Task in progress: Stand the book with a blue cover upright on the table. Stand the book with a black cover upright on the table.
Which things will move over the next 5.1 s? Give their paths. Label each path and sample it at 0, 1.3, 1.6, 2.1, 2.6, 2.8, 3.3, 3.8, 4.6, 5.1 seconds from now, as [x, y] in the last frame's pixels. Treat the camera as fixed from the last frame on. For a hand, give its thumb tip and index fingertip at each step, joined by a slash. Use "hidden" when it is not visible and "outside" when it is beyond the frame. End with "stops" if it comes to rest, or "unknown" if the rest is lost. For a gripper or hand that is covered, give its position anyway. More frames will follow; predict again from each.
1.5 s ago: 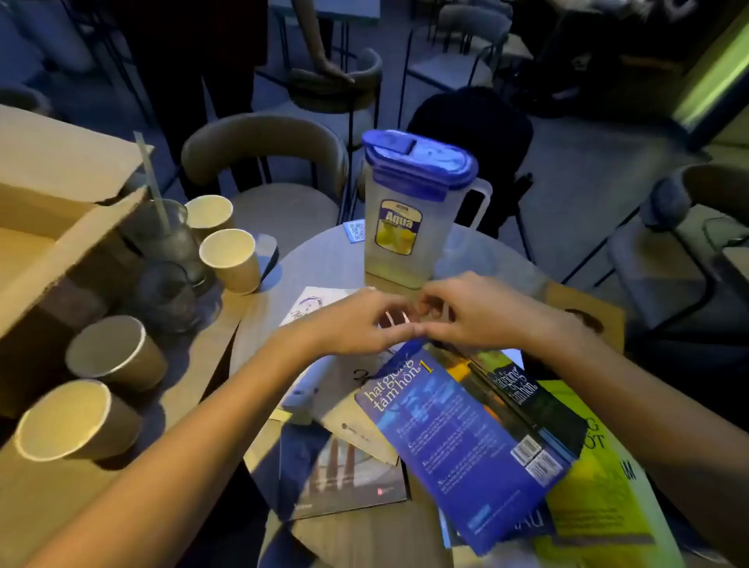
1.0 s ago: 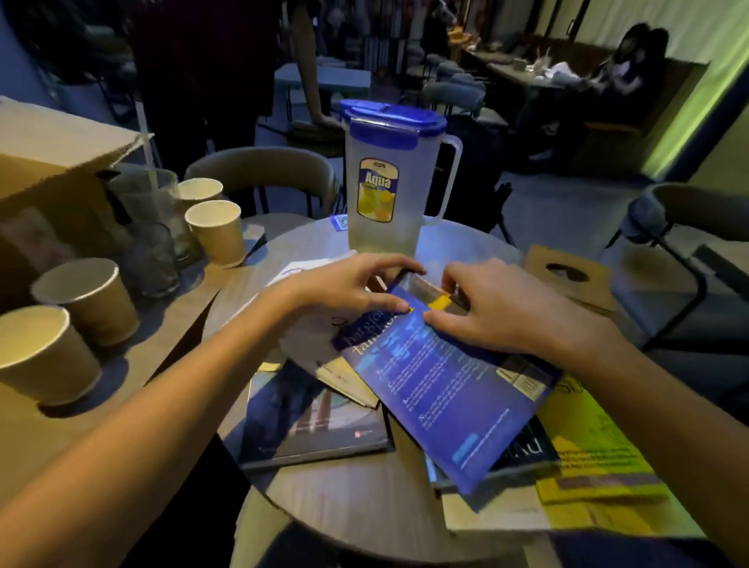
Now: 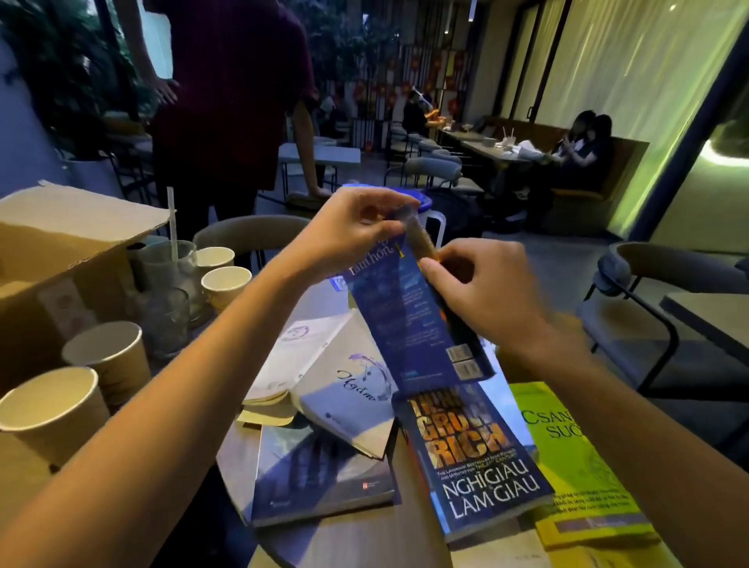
dark blue Hat Giong Tam Hon book: [412, 307] [443, 315] [442, 310] [441, 291] [446, 285] [445, 286] [447, 283] [447, 278] [452, 237] [452, 237]
black Think and Grow Rich book: [468, 451] [468, 451] [468, 451] [468, 451] [468, 451] [468, 451] [468, 451] [468, 451] [474, 455] [472, 410]
left hand: [401, 226]/[415, 205] [462, 292]/[439, 219] [455, 288]/[445, 224] [448, 278]/[456, 210] [445, 280]/[452, 227] [444, 279]/[450, 228] [449, 281]/[445, 230] [436, 267]/[432, 238] [437, 397]/[427, 380] [439, 331]/[435, 344]
right hand: [424, 258]/[429, 270] [447, 263]/[445, 228] [453, 260]/[434, 221] [473, 222]/[452, 215] [472, 232]/[458, 224] [471, 231]/[457, 225] [456, 242]/[447, 213] [467, 232]/[455, 210] [439, 389]/[442, 379] [457, 335]/[445, 328]

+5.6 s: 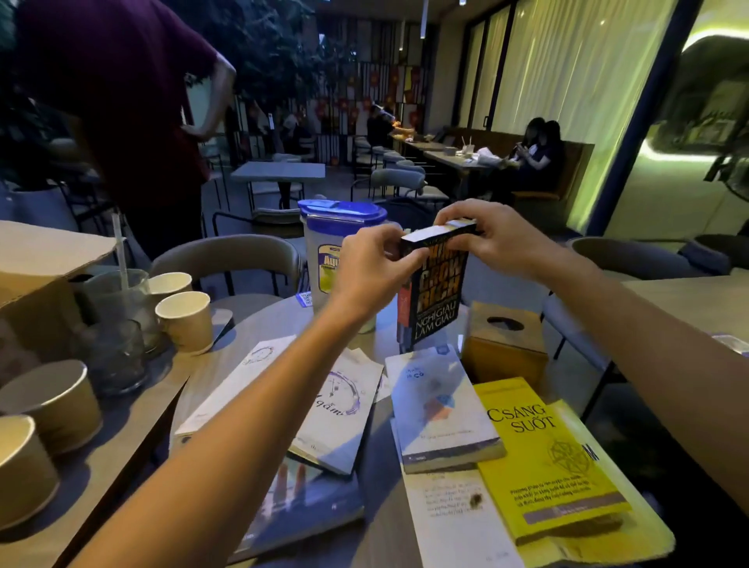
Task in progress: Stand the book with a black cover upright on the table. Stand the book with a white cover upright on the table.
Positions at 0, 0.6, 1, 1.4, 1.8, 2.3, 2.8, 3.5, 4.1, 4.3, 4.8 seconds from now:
black Think and Grow Rich book: [433, 287] [436, 292] [435, 295] [437, 291] [425, 293] [415, 296] [375, 336] stops
white book with fish drawing: [440, 404] [440, 404] [440, 404] [440, 404] [440, 404] [440, 404] [440, 413] [431, 408] [430, 327] [431, 326] [443, 312]
left hand: [425, 250]/[414, 246] [436, 273]/[421, 272] [436, 274]/[430, 265] [429, 284]/[426, 272] [420, 280]/[415, 273] [411, 289]/[401, 287] [412, 382]/[396, 362] [404, 384]/[378, 326] [418, 303]/[407, 260] [427, 312]/[416, 273] [445, 311]/[441, 258]
right hand: [451, 239]/[438, 228] [449, 261]/[434, 247] [454, 267]/[435, 257] [453, 264]/[434, 258] [436, 268]/[419, 257] [434, 270]/[425, 260] [420, 385]/[434, 367] [417, 378]/[433, 348] [454, 271]/[444, 258] [458, 269]/[446, 262] [453, 258]/[440, 252]

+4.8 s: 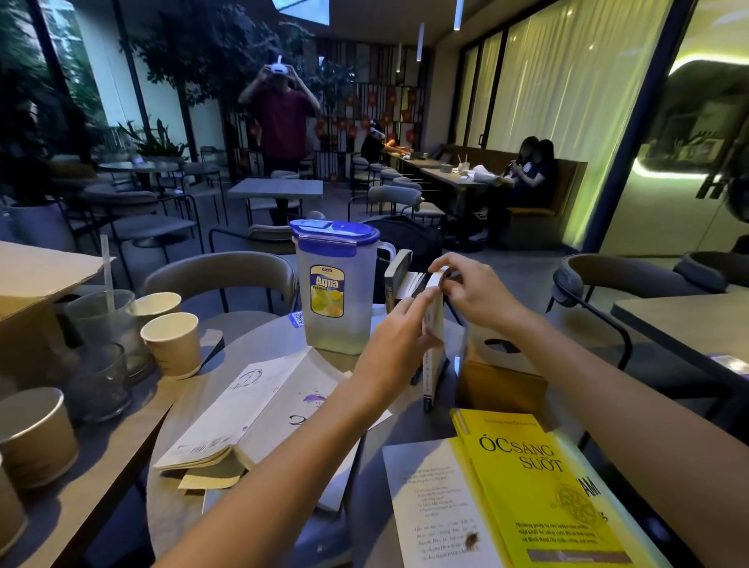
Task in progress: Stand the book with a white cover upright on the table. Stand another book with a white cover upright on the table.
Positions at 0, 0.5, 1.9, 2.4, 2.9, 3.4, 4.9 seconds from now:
white book with fish drawing: [434, 340] [430, 335] [401, 342] stops
white book with purple wreath: [275, 408] [275, 408] [275, 408] [296, 437] [284, 432] [278, 369] [433, 339]
left hand: [438, 335]/[434, 281] [439, 320]/[434, 265] [340, 327]/[324, 322] [303, 394]/[270, 384] [289, 368]/[274, 358] [272, 314]/[268, 322] [431, 318]/[433, 270]
right hand: [447, 280]/[433, 274] [437, 263]/[433, 264] [355, 282]/[348, 276] [313, 367]/[298, 354] [307, 339]/[291, 336] [304, 278]/[293, 251] [458, 278]/[435, 273]

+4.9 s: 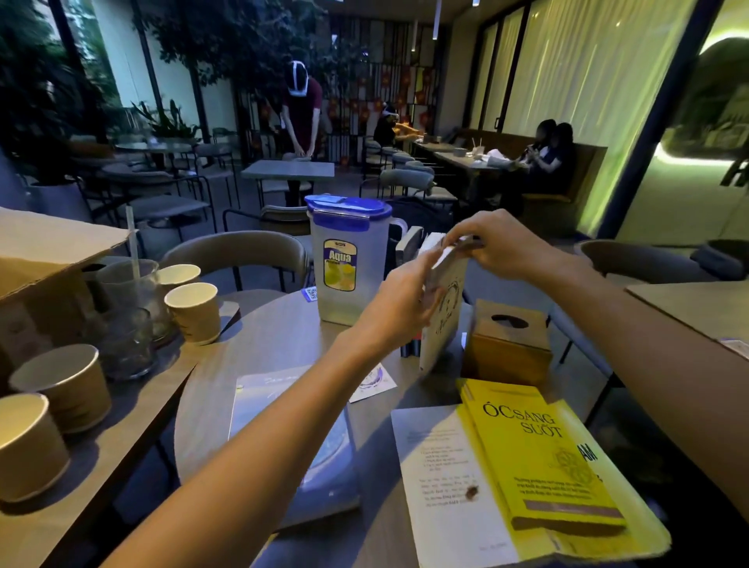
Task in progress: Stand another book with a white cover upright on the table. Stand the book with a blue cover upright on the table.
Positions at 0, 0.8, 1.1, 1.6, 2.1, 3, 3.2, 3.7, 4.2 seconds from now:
white book with purple wreath: [442, 307] [444, 306] [441, 302] [440, 301] [440, 297] [435, 278] stops
blue book with airplane window: [310, 451] [310, 451] [310, 451] [310, 451] [310, 451] [297, 441] [300, 452] [294, 434] [377, 313]
left hand: [441, 288]/[444, 243] [444, 300]/[444, 240] [441, 292]/[437, 237] [435, 291]/[428, 238] [407, 265]/[393, 254] [277, 409]/[263, 369] [277, 415]/[263, 376] [250, 369]/[251, 364] [342, 249]/[329, 252]
right hand: [468, 252]/[445, 247] [462, 250]/[447, 244] [449, 252]/[437, 241] [444, 262]/[427, 237] [445, 246]/[424, 222] [302, 398]/[311, 365] [300, 405]/[310, 379] [295, 350]/[297, 349] [399, 230]/[382, 226]

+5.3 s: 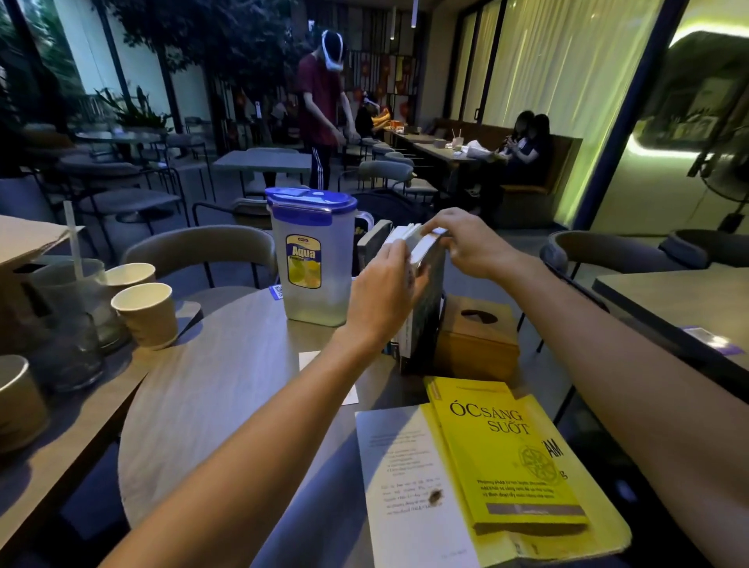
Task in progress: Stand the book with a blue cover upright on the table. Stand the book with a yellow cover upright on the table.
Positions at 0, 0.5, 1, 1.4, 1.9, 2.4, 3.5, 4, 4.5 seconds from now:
dark blue Hat Giong Tam Hon book: [370, 244] [370, 244] [370, 244] [369, 251] [368, 264] [371, 246] stops
blue book with airplane window: [427, 299] [420, 299] [415, 289] [413, 286] [415, 292] [413, 288] [411, 287] [412, 287] [405, 340]
left hand: [427, 268]/[407, 257] [417, 300]/[390, 306] [413, 291]/[360, 260] [413, 285]/[371, 261] [378, 294]/[366, 269] [426, 304]/[362, 252] [417, 303]/[361, 248] [390, 307]/[356, 283] [411, 366]/[405, 367]
right hand: [443, 245]/[424, 234] [424, 224]/[421, 235] [415, 230]/[427, 223] [409, 229]/[422, 228] [407, 221]/[414, 236] [416, 220]/[407, 240] [416, 217]/[410, 236] [420, 207]/[413, 236] [429, 312]/[427, 315]

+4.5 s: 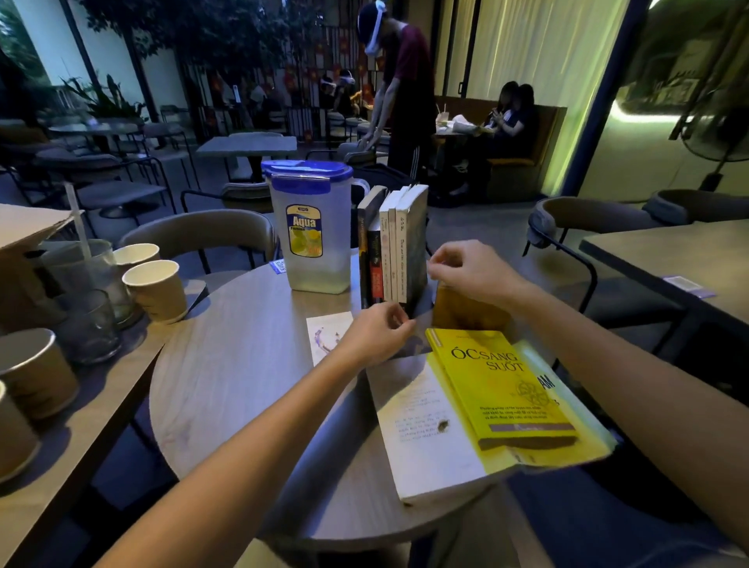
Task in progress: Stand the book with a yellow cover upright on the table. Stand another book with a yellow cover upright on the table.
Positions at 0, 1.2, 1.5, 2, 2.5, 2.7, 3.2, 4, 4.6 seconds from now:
yellow Oc Sang Suot book: [497, 384] [449, 239] [435, 214] [424, 256] [420, 267] [420, 267] [421, 266] [421, 259] [421, 259]
yellow and white Dac Nhan Tam book: [462, 427] [462, 427] [462, 427] [462, 427] [462, 427] [462, 427] [462, 427] [462, 427] [477, 411]
left hand: [415, 320]/[409, 323] [417, 210]/[418, 199] [418, 197]/[410, 185] [421, 242]/[414, 229] [414, 258]/[405, 211] [410, 260]/[394, 190] [411, 252]/[396, 196] [415, 339]/[412, 334] [429, 353]/[430, 342]
right hand: [430, 267]/[428, 271] [492, 187]/[485, 172] [469, 159]/[456, 145] [429, 181]/[419, 194] [424, 202]/[424, 189] [418, 202]/[431, 196] [421, 200]/[423, 204] [432, 333]/[440, 340] [423, 332]/[436, 330]

